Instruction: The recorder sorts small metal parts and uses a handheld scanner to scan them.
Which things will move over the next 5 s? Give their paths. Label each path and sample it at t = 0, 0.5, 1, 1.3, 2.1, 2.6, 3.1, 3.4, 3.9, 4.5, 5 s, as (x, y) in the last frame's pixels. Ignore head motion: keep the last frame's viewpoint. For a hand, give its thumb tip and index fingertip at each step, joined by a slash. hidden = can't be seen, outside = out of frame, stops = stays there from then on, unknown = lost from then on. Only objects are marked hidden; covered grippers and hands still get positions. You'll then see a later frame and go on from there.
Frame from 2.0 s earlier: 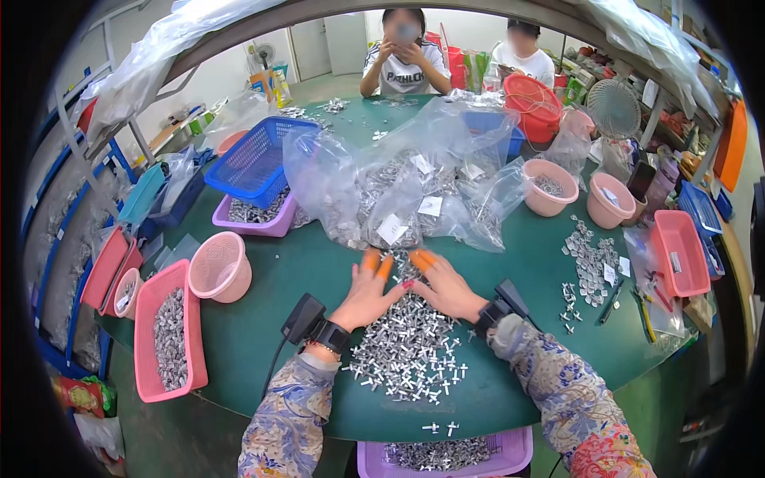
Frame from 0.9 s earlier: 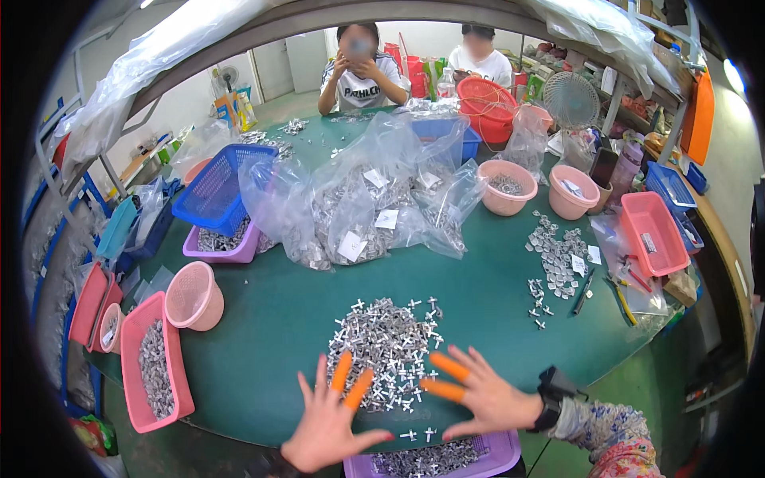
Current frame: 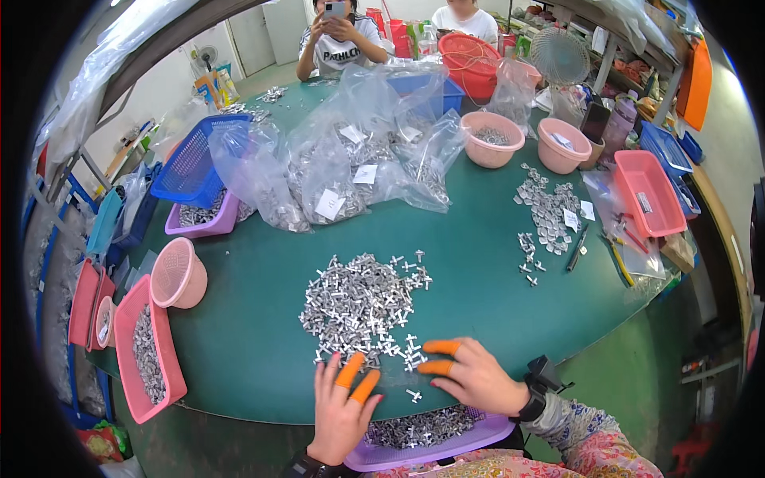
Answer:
cross-shaped metal part: hidden hidden (432, 361) (439, 368) (506, 353) hidden hidden hidden hidden hidden hidden
cross-shaped metal part: hidden hidden hidden hidden hidden hidden hidden hidden (405, 365) (382, 400) (369, 404)
left hand: (381, 400)/(375, 375) (352, 384)/(368, 370) (420, 398)/(409, 383) (410, 399)/(403, 387) (392, 400)/(383, 392) (405, 426)/(398, 408) (403, 385)/(406, 372) (418, 380)/(421, 363) (396, 367)/(398, 362) (370, 402)/(374, 395) (356, 401)/(368, 395)
right hand: (434, 388)/(421, 364) (433, 368)/(421, 359) (451, 364)/(441, 349) (446, 375)/(444, 357) (514, 345)/(501, 345) (480, 396)/(476, 378) (443, 371)/(433, 352) (457, 363)/(450, 352) (452, 366)/(447, 355) stops

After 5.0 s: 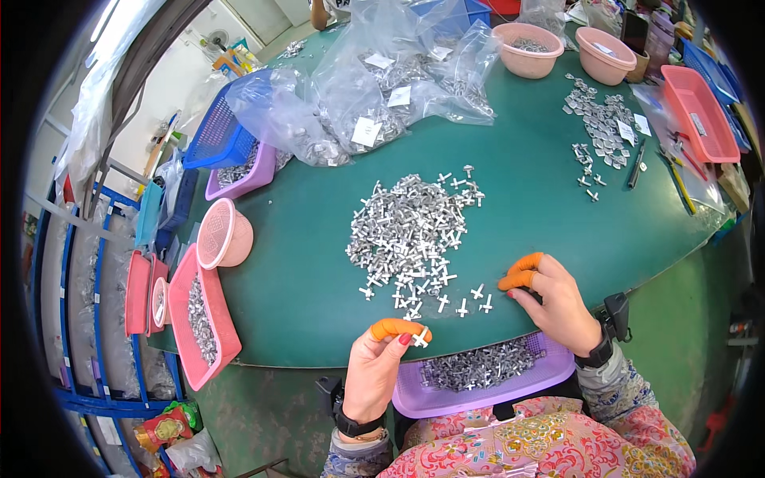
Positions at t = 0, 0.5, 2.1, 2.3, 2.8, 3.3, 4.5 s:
cross-shaped metal part: (420, 338) (447, 322) hidden hidden hidden hidden hidden
left hand: (405, 336)/(418, 328) (413, 353)/(416, 336) (445, 332)/(443, 319) (435, 335)/(434, 327) (467, 365)/(464, 345) (440, 351)/(447, 340) (421, 343)/(412, 317)
right hand: (514, 294)/(509, 283) (501, 312)/(491, 297) (506, 304)/(498, 285) (521, 289)/(509, 278) (516, 304)/(509, 285) (552, 286)/(539, 269) (485, 304)/(464, 288)

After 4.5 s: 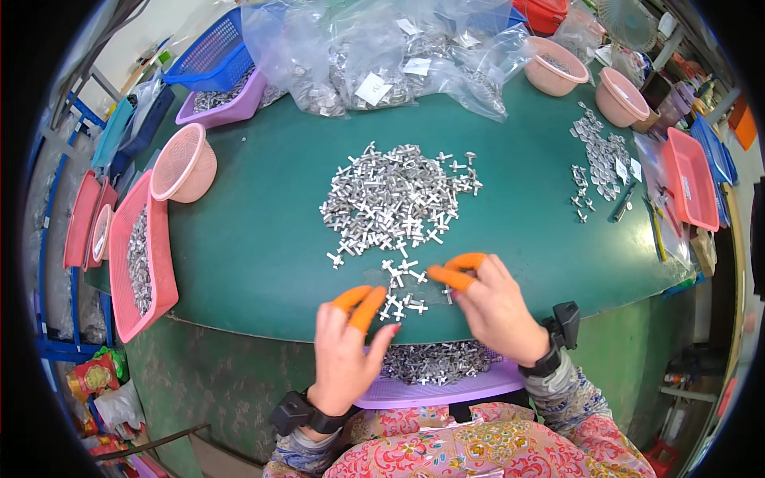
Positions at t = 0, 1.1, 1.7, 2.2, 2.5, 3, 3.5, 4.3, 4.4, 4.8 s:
cross-shaped metal part: hidden hidden (447, 293) (469, 289) (486, 288) hidden hidden hidden hidden hidden
cross-shaped metal part: hidden hidden hidden hidden hidden (452, 316) (484, 301) (492, 320) (491, 319) hidden
left hand: (385, 328)/(382, 298) (374, 312)/(384, 298) (383, 336)/(387, 320) (407, 327)/(412, 308) (407, 323)/(413, 303) (434, 342)/(444, 315) (444, 336)/(452, 308) (468, 327)/(471, 314) (464, 325)/(469, 313) (342, 281)/(335, 251)
right hand: (462, 299)/(445, 277) (448, 292)/(435, 278) (476, 300)/(466, 285) (472, 284)/(465, 274) (489, 284)/(481, 274) (457, 332)/(459, 309) (496, 302)/(488, 291) (499, 325)/(485, 301) (498, 323)/(484, 301) (517, 300)/(505, 267)

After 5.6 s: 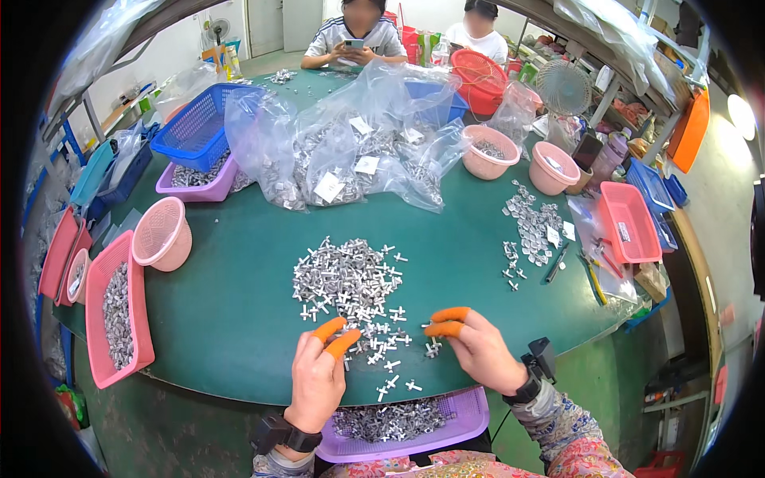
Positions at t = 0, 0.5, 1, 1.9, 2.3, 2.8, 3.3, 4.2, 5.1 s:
left hand: (342, 357)/(358, 336) (387, 376)/(387, 355) (367, 361)/(374, 348) (384, 323)/(383, 305) (375, 355)/(370, 328) (376, 357)/(376, 328) (378, 355)/(374, 328) (449, 460)/(447, 433) (372, 364)/(372, 352)
right hand: (442, 343)/(431, 331) (421, 361)/(411, 342) (422, 392)/(412, 373) (353, 449)/(340, 433) (432, 372)/(425, 339) (438, 368)/(429, 347) (434, 367)/(426, 341) (438, 367)/(430, 343) (456, 356)/(448, 335)

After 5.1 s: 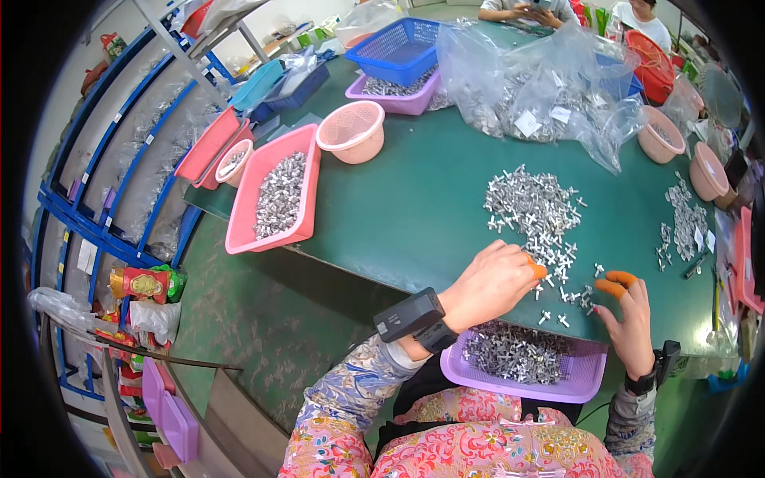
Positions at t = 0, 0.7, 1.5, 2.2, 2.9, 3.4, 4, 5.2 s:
left hand: (535, 288)/(539, 276) (513, 262)/(517, 255) (492, 260)/(498, 251) (582, 327)/(599, 315) (609, 327)/(607, 290) (596, 326)/(592, 292) (544, 275)/(552, 252) (528, 165)/(537, 158)
right hand: (599, 311)/(603, 286) (607, 309)/(611, 285) (604, 267)/(604, 259) (575, 246)/(580, 242) (546, 232)/(554, 230) (547, 219)/(546, 208) (592, 221)/(590, 211) (479, 317)/(498, 295)

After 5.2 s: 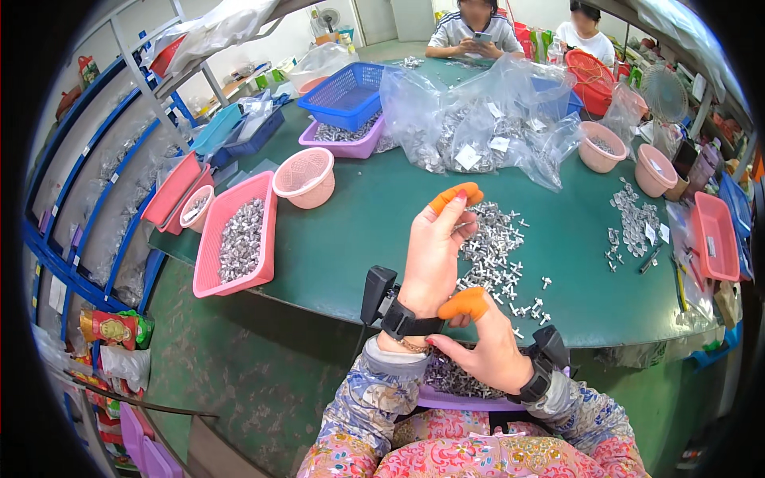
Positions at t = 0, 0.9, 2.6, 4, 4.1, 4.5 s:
left hand: (461, 197)/(470, 190) (433, 171)/(449, 153) (464, 231)/(457, 230) (420, 290)/(428, 263) (412, 298)/(438, 276) (417, 337)/(431, 302)
right hand: (430, 339)/(445, 317) (439, 330)/(434, 329) (414, 343)/(419, 302) (407, 354)/(417, 316) (410, 352)/(420, 313) (414, 376)/(416, 332)

